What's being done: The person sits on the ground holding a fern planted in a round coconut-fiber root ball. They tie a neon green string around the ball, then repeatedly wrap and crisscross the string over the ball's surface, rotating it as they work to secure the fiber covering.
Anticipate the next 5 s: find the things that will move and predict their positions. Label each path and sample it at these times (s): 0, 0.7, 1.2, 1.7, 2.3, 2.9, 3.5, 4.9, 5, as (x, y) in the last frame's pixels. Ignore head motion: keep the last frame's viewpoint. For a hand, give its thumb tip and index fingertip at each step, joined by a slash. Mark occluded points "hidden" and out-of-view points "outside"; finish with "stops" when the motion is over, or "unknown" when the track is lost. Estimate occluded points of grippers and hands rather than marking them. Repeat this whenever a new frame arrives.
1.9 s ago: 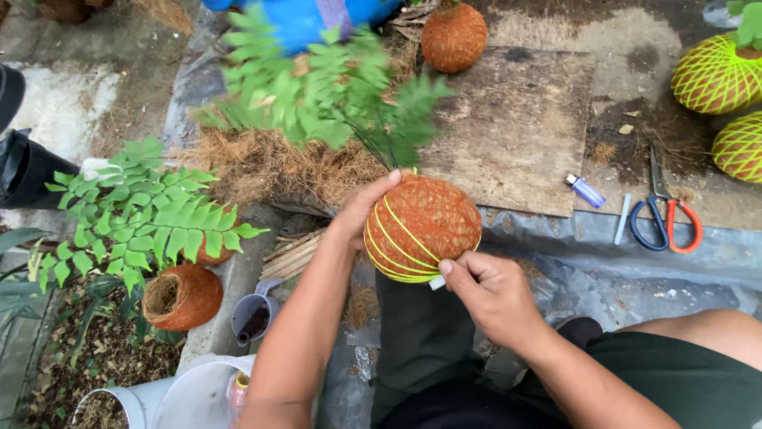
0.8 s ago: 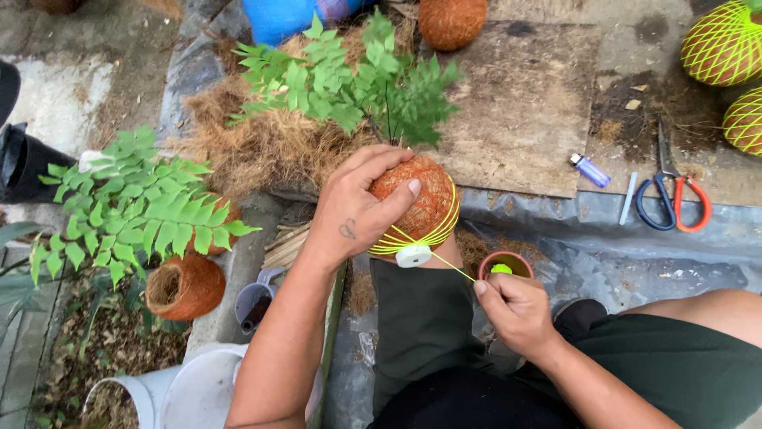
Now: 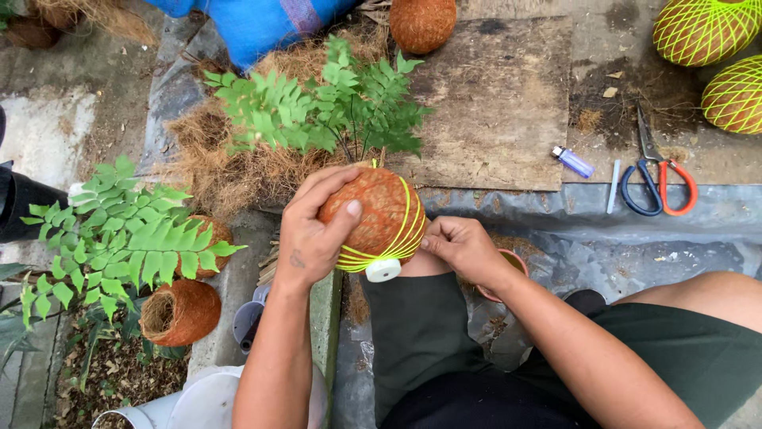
fern in coconut-fiber root ball: (374, 218) (394, 220) (393, 232) (391, 254) (373, 247) (397, 225) (396, 233) (399, 205) (393, 207)
neon green string: (417, 242) (438, 252) (453, 235) (461, 217) (409, 214) (419, 210) (442, 203) (413, 211) (403, 224)
left hand: (357, 207)/(354, 174) (327, 216)/(349, 169) (398, 225)/(393, 179) (381, 264)/(384, 211) (284, 226)/(324, 189) (362, 187)/(354, 147) (407, 256)/(363, 172) (392, 173)/(385, 160) (393, 173)/(384, 170)
right hand: (411, 233)/(416, 239) (437, 249)/(451, 219) (482, 229)/(504, 222) (485, 196)/(502, 197) (409, 212)/(423, 219) (427, 209)/(449, 223) (475, 195)/(502, 199) (422, 215)/(431, 245) (416, 226)/(426, 256)

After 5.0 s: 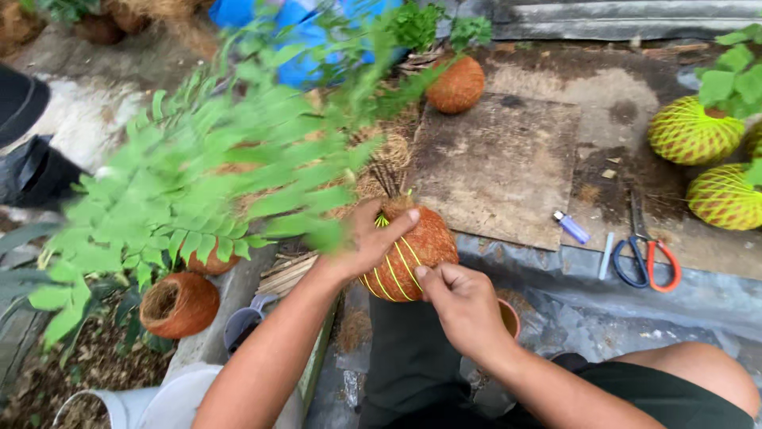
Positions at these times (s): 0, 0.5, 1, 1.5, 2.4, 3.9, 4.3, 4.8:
fern in coconut-fiber root ball: (408, 249) (406, 260) (397, 250) (415, 254) (407, 252) (372, 254) (402, 258) (413, 255)
neon green string: (414, 266) (436, 313) (417, 288) (423, 287) (441, 320) (416, 280) (440, 285) (451, 273)
left hand: (416, 219)/(405, 215) (402, 226)/(401, 226) (383, 205)/(396, 210) (397, 198)/(420, 206) (410, 254)/(401, 208) (301, 244)/(334, 201) (337, 243)/(366, 201) (432, 257)/(426, 212)
right hand: (426, 270)/(431, 300) (464, 348)/(474, 376) (427, 293)/(434, 314) (432, 294)/(439, 316) (459, 335)/(471, 361) (426, 271)/(422, 246) (442, 281)/(449, 247) (476, 271)/(504, 269)

